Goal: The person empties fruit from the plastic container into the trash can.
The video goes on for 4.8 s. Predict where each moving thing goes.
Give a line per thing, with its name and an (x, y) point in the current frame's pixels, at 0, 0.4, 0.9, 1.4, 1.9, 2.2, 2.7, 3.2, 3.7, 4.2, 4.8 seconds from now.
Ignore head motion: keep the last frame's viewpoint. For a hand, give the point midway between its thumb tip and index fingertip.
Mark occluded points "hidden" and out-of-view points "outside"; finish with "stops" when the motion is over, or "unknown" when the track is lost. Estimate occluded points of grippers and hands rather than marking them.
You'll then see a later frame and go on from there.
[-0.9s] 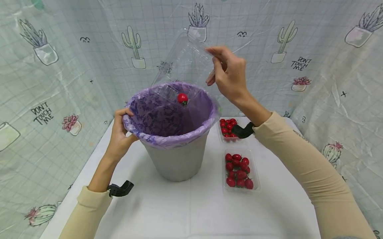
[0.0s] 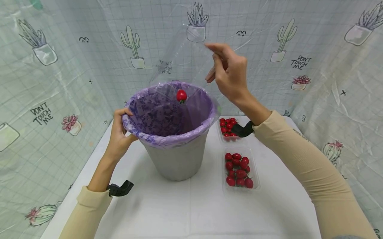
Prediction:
clear plastic tomato container: (183, 66) (183, 65) (200, 58) (229, 59) (254, 81) (271, 103) (287, 132) (291, 162) (293, 173) stops
right hand: (208, 49) (210, 48) (235, 47) (261, 51) (285, 69) (292, 85) (298, 115) (293, 140) (288, 149) (289, 150) (293, 148)

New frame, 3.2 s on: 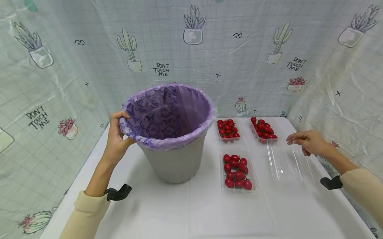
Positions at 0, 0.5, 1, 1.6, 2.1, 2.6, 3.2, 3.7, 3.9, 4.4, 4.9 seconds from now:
clear plastic tomato container: (288, 163) (291, 173) stops
right hand: (290, 141) (285, 150) (287, 150) (290, 149) (288, 138) (265, 138) (246, 144) (242, 150) (241, 152) stops

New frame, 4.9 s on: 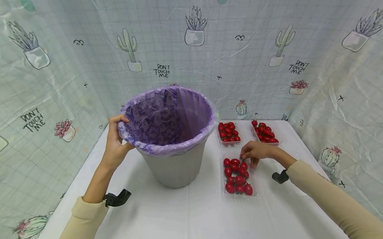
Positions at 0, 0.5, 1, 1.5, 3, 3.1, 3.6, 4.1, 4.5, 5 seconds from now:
clear plastic tomato container: (239, 177) (239, 174) (241, 171) (245, 165) (250, 125) (249, 122) (248, 108) (238, 91) (226, 84) (213, 81)
right hand: (241, 159) (242, 157) (245, 153) (247, 147) (255, 109) (256, 106) (259, 92) (255, 79) (246, 72) (236, 70)

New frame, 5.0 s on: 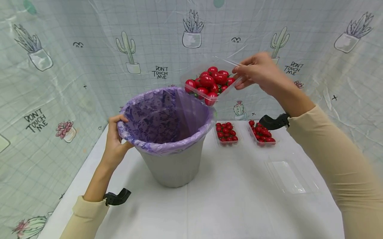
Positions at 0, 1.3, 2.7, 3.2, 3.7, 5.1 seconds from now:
clear plastic tomato container: (210, 82) (196, 78) (192, 80) stops
right hand: (232, 71) (220, 68) (214, 69) (215, 68) (214, 67) (215, 64)

